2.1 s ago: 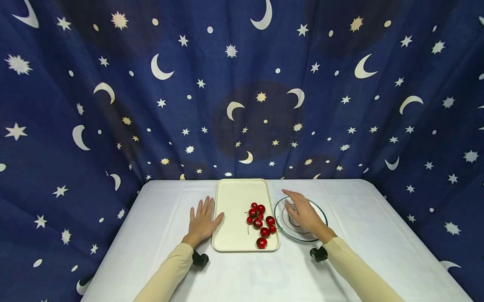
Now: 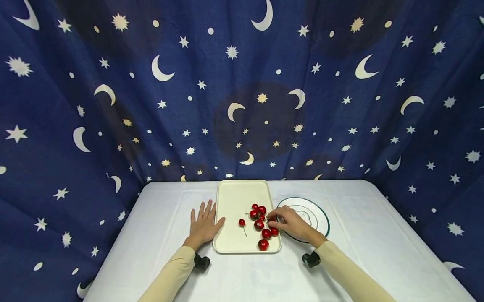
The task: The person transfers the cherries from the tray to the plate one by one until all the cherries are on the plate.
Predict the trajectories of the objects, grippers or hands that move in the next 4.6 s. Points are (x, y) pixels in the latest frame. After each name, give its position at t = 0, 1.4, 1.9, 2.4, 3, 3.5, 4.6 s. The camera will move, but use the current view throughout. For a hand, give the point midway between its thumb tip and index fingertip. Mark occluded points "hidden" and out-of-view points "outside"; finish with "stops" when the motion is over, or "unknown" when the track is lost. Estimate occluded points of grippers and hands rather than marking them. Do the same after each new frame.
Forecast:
large dark red cherry: (272, 221) (293, 211) (293, 207) stops
small red cherry: (274, 232) (274, 232) (274, 232) (274, 232) (274, 232) (275, 231) (291, 212)
right hand: (276, 222) (297, 210) (298, 205) (283, 217) (276, 234) (278, 236) (295, 214)

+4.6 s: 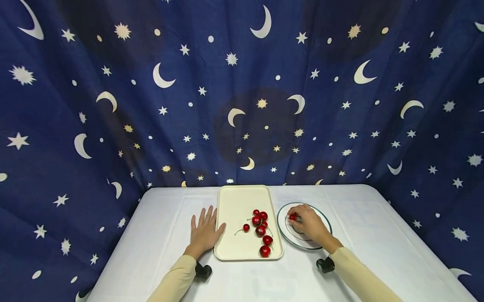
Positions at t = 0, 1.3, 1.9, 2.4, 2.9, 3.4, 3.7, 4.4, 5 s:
small red cherry: (264, 225) (264, 225) (265, 225) (274, 216) (286, 215) (288, 216) hidden hidden hidden
right hand: (296, 219) (273, 224) (273, 227) (281, 218) (294, 216) (290, 214) (281, 214) (271, 218) (277, 216)

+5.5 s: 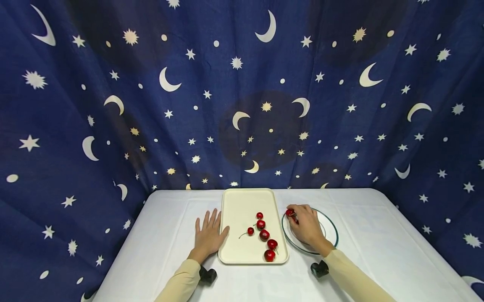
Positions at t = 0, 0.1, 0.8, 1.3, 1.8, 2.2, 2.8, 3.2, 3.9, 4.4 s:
dark red cherry: (290, 213) (292, 213) (295, 214) (306, 217) stops
small red cherry: (259, 216) (259, 216) (259, 216) (259, 216) (259, 215) (260, 215) (265, 209) (285, 206) (293, 209) (300, 212)
right hand: (296, 213) (299, 212) (299, 210) (272, 218) (264, 221) (264, 222) (271, 217) (289, 213) (297, 213) (270, 216)

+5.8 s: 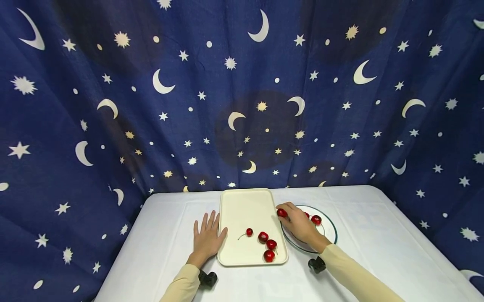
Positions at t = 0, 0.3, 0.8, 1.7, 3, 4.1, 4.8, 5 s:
large red cherry: (282, 213) (289, 216) (288, 218) (298, 219) stops
small red cherry: (249, 232) (249, 232) (249, 232) (249, 232) (291, 214) (295, 213) stops
right hand: (286, 214) (294, 216) (289, 214) (254, 234) (296, 215) (272, 225) (265, 233) (268, 230)

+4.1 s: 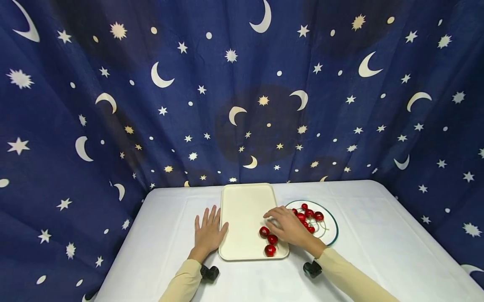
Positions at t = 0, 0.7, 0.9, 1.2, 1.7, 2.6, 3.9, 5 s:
large dark red cherry: (264, 232) (265, 228) (268, 225) (275, 217) (287, 213) hidden (296, 211) (296, 211)
large red cherry: (272, 239) (272, 239) (272, 239) (272, 239) (272, 239) (272, 239) (274, 227) (291, 216)
right hand: (273, 222) (266, 230) (270, 227) (277, 219) (291, 214) (280, 224) (277, 232) (294, 217)

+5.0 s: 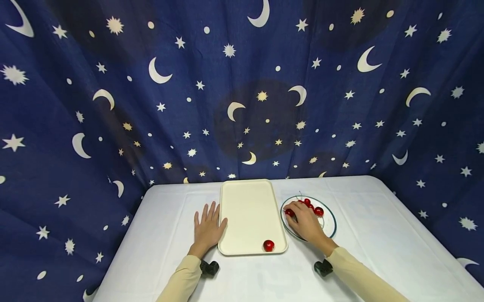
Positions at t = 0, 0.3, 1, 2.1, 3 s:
large red cherry: (268, 246) (268, 246) (268, 246) (274, 223) (292, 215)
right hand: (293, 213) (293, 211) (274, 231) (277, 227) (295, 216)

